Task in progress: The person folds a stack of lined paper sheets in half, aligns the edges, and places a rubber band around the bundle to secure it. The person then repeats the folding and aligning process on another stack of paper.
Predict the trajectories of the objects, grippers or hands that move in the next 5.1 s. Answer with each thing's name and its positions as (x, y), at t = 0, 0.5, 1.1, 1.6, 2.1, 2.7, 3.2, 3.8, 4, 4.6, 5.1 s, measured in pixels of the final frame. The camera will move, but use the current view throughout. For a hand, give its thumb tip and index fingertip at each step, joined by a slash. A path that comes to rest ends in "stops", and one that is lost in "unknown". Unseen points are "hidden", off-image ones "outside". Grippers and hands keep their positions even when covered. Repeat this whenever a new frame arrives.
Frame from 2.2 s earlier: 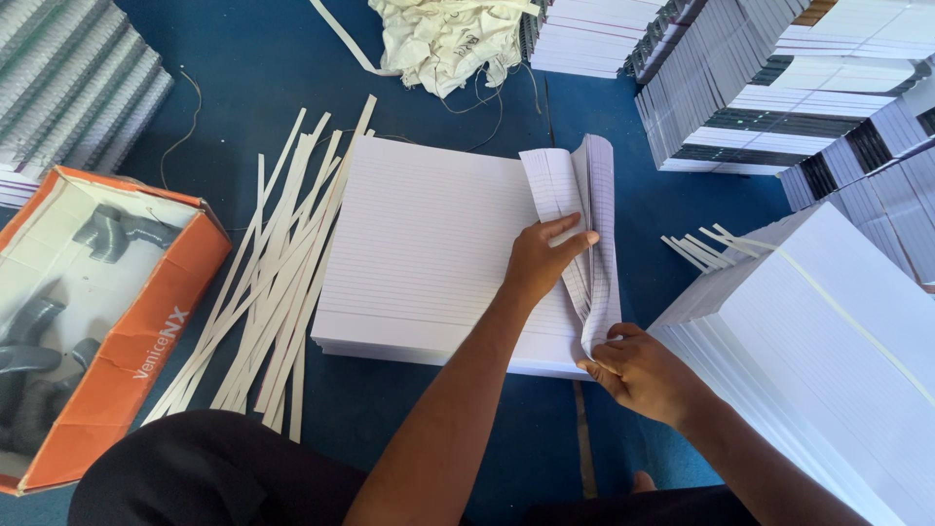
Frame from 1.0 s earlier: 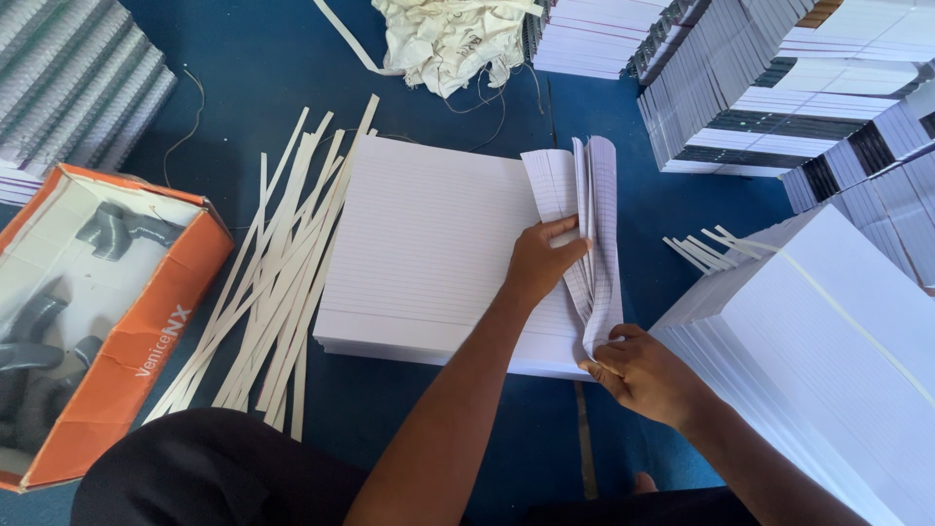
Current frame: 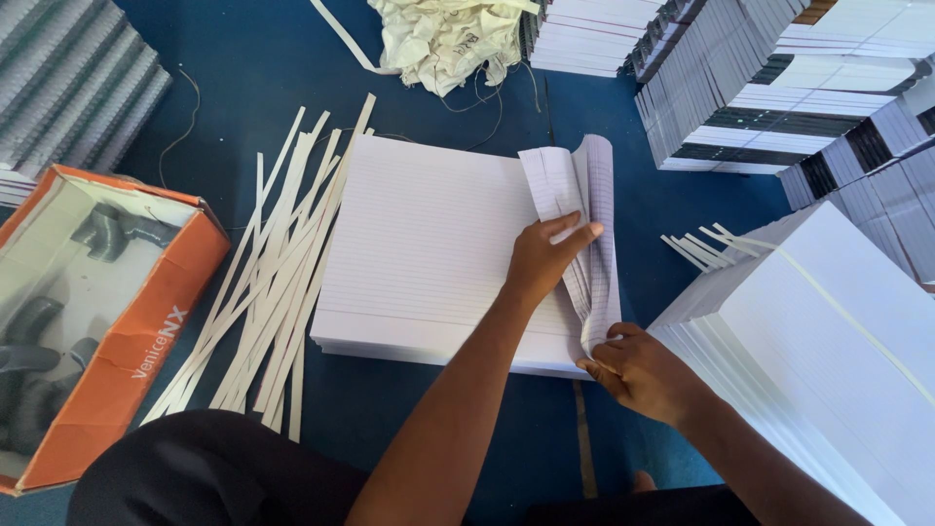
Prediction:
left hand: (598, 230)/(579, 219) (593, 236)/(578, 217) (584, 237)/(580, 217) (567, 234)/(579, 214) (597, 236)/(579, 216) (587, 236)/(581, 216) (567, 239)/(573, 195) (600, 239)/(578, 213) (596, 239)/(577, 213) (586, 240)/(577, 214) (567, 244)/(574, 201)

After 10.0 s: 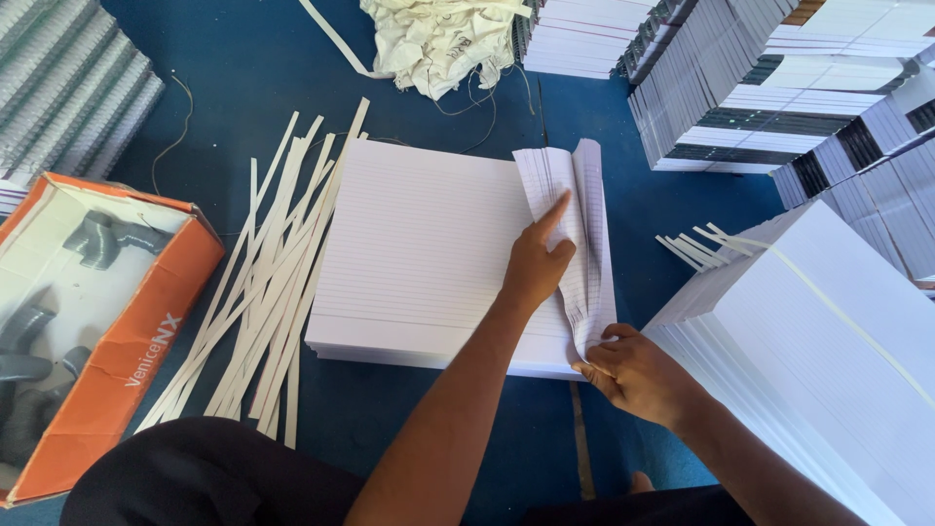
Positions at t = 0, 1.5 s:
left hand: (566, 244)/(567, 201) (585, 242)/(576, 218)

